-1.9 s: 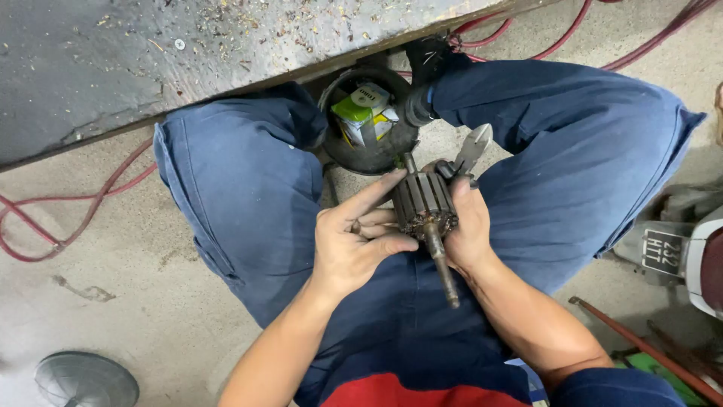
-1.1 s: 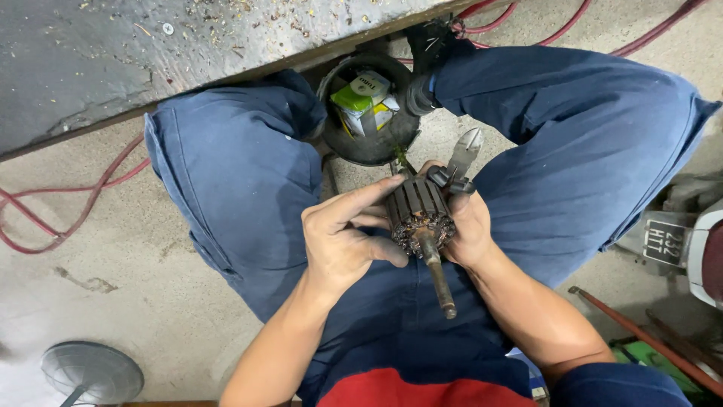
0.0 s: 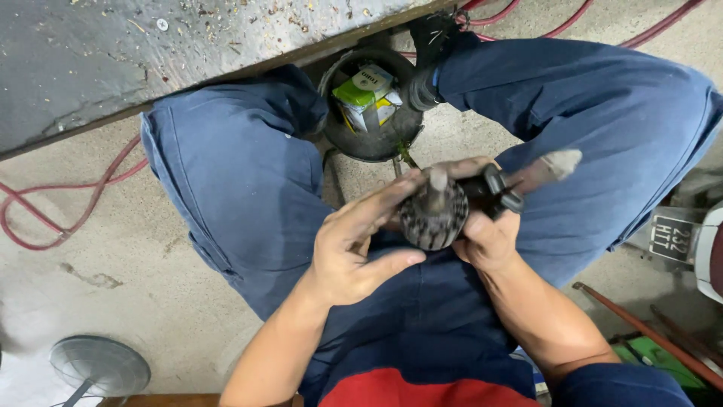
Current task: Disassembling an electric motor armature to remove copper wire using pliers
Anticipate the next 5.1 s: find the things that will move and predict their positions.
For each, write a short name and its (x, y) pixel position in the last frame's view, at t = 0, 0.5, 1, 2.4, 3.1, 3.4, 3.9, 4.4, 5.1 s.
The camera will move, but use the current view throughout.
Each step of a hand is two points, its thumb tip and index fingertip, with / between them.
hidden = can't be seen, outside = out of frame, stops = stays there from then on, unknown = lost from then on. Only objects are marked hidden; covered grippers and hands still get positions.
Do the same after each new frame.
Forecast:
electric motor armature: (433, 213) (436, 266) (436, 269) (399, 242) (397, 238) (386, 234) (399, 270) (453, 294) (402, 189)
black-handled diagonal cutters: (514, 184) (530, 239) (531, 241) (494, 236) (479, 241) (460, 246) (508, 246) (499, 243) (499, 171)
left hand: (437, 257)/(418, 184) (412, 290)/(408, 254) (418, 298)/(414, 257) (451, 271)/(396, 199) (445, 263)/(393, 197) (439, 263)/(385, 197) (452, 308)/(403, 234) (487, 327)/(495, 254) (461, 239)/(418, 155)
right hand: (460, 221)/(448, 166) (468, 295)/(469, 242) (467, 298)/(471, 246) (512, 205)/(505, 157) (530, 204)/(533, 181) (506, 214)/(523, 224) (533, 269)/(527, 216) (473, 294)/(466, 223) (472, 197)/(482, 163)

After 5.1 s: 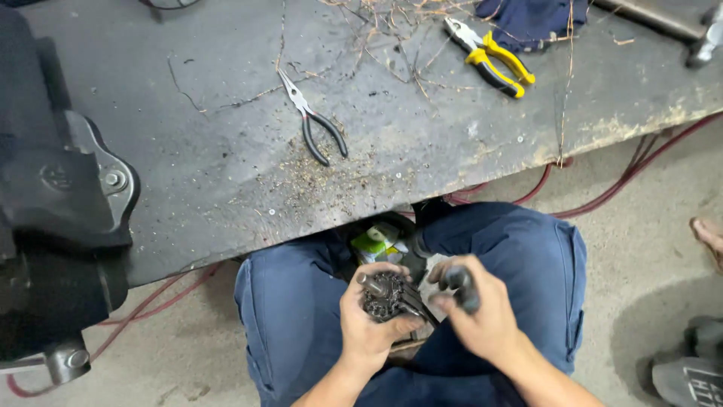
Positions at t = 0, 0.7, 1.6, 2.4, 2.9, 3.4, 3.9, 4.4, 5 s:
electric motor armature: (384, 294) (443, 316) (441, 320) (427, 320) (422, 300) (416, 290) (420, 285) (418, 289) (419, 294)
black-handled diagonal cutters: (460, 285) (428, 105) stops
needle-nose pliers with black and red handles: (308, 116) (304, 100) (457, 127) (511, 262) (498, 242) (480, 232) (469, 228) (457, 229) (456, 230)
left hand: (424, 328)/(394, 272) (477, 322)/(440, 283) (476, 339)/(460, 284) (464, 327)/(445, 287) (463, 311)/(435, 258) (455, 301)/(425, 248) (459, 290)/(423, 243) (454, 291)/(425, 251) (462, 289)/(428, 261)
right hand: (439, 303)/(441, 278) (298, 136)/(335, 103) (421, 152)/(411, 150) (462, 328)/(455, 266) (460, 304)/(453, 244) (448, 293)/(446, 239) (458, 280)/(446, 232) (456, 283)/(438, 234) (457, 285)/(439, 236)

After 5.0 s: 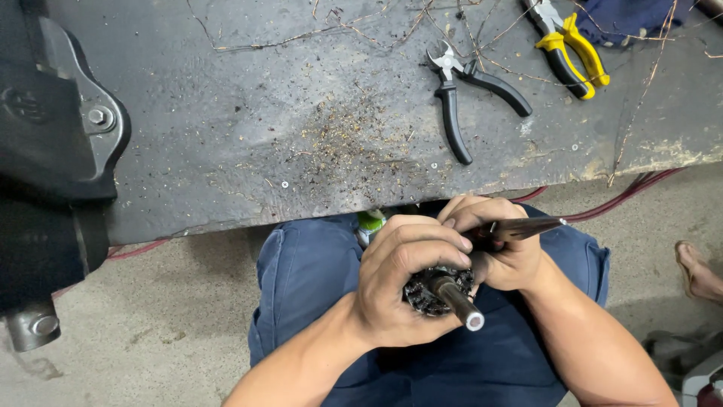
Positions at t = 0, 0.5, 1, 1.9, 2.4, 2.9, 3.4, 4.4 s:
electric motor armature: (436, 287) (438, 283) (437, 275) (460, 291) (450, 276) (448, 298) (453, 299) (457, 298)
needle-nose pliers with black and red handles: (499, 231) (498, 229) (543, 246) (471, 372) (460, 328) (455, 368) (444, 368) (437, 396)
left hand: (480, 289)/(457, 256) (475, 294)/(455, 250) (476, 279)/(456, 240) (488, 283)/(486, 264) (462, 258)/(462, 242) (472, 291)/(456, 270) (483, 288)/(468, 267) (487, 327)/(482, 263)
right hand: (471, 283)/(460, 228) (471, 288)/(459, 227) (515, 274)/(500, 269) (466, 395)/outside (459, 349)/(462, 320) (458, 404)/(422, 399) (441, 398)/(401, 367) outside/(387, 388)

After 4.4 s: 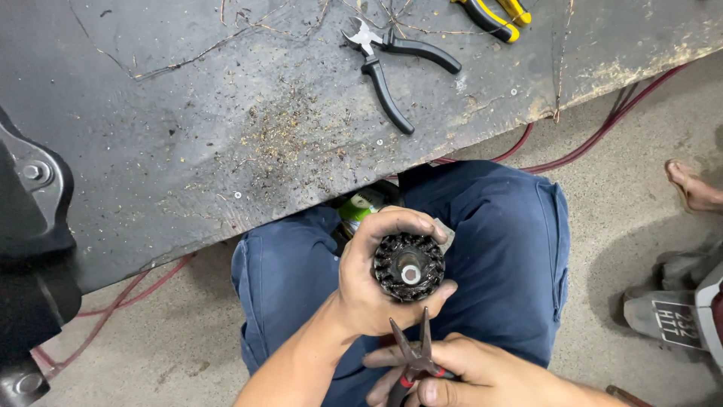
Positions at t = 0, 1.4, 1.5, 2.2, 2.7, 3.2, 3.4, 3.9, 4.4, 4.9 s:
electric motor armature: (408, 266) (418, 274) (417, 275) (405, 277) (409, 298) (402, 277) (400, 278) (403, 292) (404, 280) (405, 273)
needle-nose pliers with black and red handles: (419, 363) (449, 345) (444, 342) (449, 349) (445, 361) (447, 324) (440, 325) (446, 339) (449, 323) (447, 304)
left hand: (445, 286)/(419, 227) (449, 334)/(448, 250) (446, 335)/(446, 251) (402, 309)/(443, 274) (403, 341)/(454, 288) (410, 308)/(440, 254) (408, 318)/(432, 256) (404, 326)/(445, 280) (406, 311)/(439, 254) (402, 278)/(435, 235)
right hand: (423, 389)/(375, 367) (482, 361)/(439, 381) (475, 358)/(396, 325) (459, 391)/(422, 393) (448, 392)/(404, 377) (450, 342)/(439, 316) (452, 339)/(445, 310) (455, 364)/(437, 355) (455, 339)/(442, 314) (463, 315)/(451, 285)

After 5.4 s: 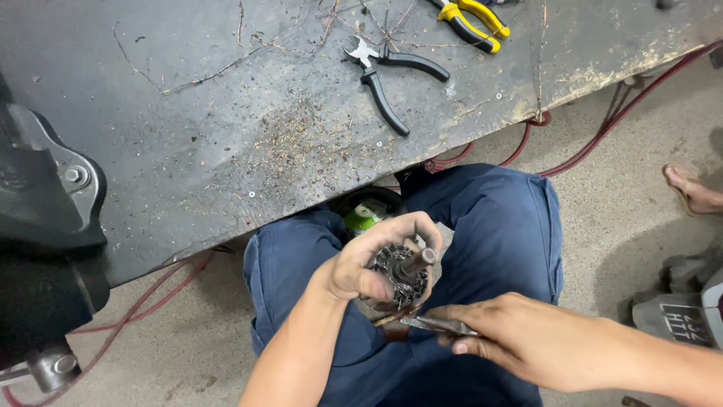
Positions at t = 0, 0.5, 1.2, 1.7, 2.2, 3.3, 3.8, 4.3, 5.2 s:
electric motor armature: (399, 277) (403, 282) (398, 262) (411, 277) (406, 255) (406, 248) (409, 262) (407, 253) (410, 260)
needle-nose pliers with black and red handles: (452, 327) (457, 327) (444, 305) (448, 315) (441, 288) (444, 283) (439, 298) (446, 289) (448, 299)
left hand: (383, 300)/(429, 255) (401, 316)/(437, 260) (395, 280)/(416, 228) (409, 297)/(442, 254) (406, 270)/(424, 216) (411, 259)/(424, 208) (409, 261)/(442, 239) (413, 259)/(428, 219) (419, 254)/(442, 234)
right hand: (460, 351)/(422, 329) (456, 348)/(432, 339) (462, 321)/(457, 307) (451, 342)/(458, 353) (471, 296)/(457, 268) (474, 300)/(460, 261) (448, 325)/(435, 331) (454, 304)/(444, 281) (447, 323)/(434, 326)

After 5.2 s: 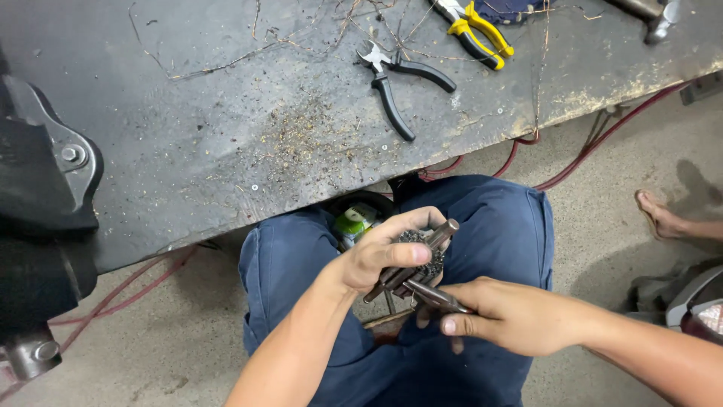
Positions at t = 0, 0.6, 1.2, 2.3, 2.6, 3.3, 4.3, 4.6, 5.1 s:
electric motor armature: (411, 261) (404, 242) (409, 253) (408, 251) (407, 244) (419, 259) (420, 241) (425, 250) (426, 249)
needle-nose pliers with black and red handles: (445, 302) (444, 279) (441, 294) (440, 294) (440, 275) (444, 303) (460, 267) (457, 291) (457, 291)
left hand: (421, 255)/(443, 237) (417, 228)/(416, 208) (419, 240)/(436, 225) (418, 237)/(433, 221) (416, 221)/(420, 207) (432, 242)/(446, 240) (429, 208)/(432, 210) (436, 223)/(444, 224) (437, 223)/(442, 220)
right hand: (444, 325)/(429, 329) (452, 298)/(458, 283) (434, 317)/(422, 326) (431, 316)/(422, 324) (453, 289)/(448, 269) (445, 328)/(425, 333) (464, 281)/(476, 277) (462, 310)/(446, 318) (455, 307)/(453, 318)

